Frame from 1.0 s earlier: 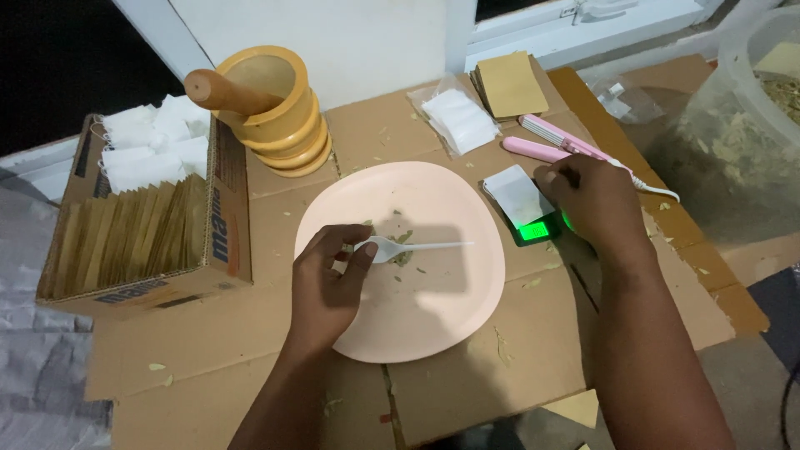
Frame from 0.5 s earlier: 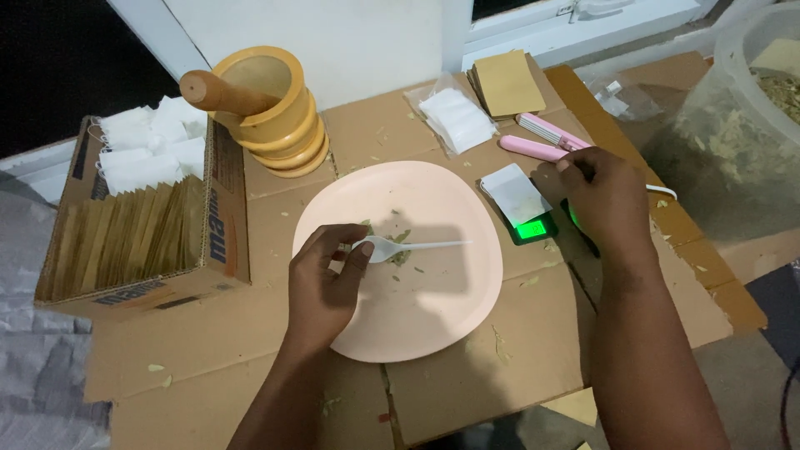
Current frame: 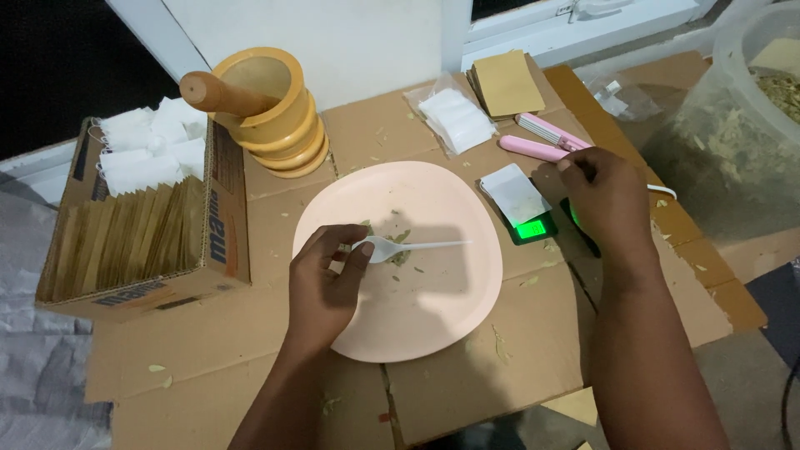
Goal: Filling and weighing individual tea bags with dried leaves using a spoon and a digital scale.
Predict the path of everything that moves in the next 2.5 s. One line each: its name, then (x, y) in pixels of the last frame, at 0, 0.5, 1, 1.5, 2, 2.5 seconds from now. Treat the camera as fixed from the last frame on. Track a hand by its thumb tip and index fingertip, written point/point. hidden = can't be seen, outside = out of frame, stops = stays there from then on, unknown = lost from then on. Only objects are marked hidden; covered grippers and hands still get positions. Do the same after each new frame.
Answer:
right hand: (568, 163)/(563, 161) (570, 162)/(563, 162) (569, 163)/(563, 161) (570, 162)/(563, 162) (569, 162)/(563, 163) (514, 151)/(523, 172)

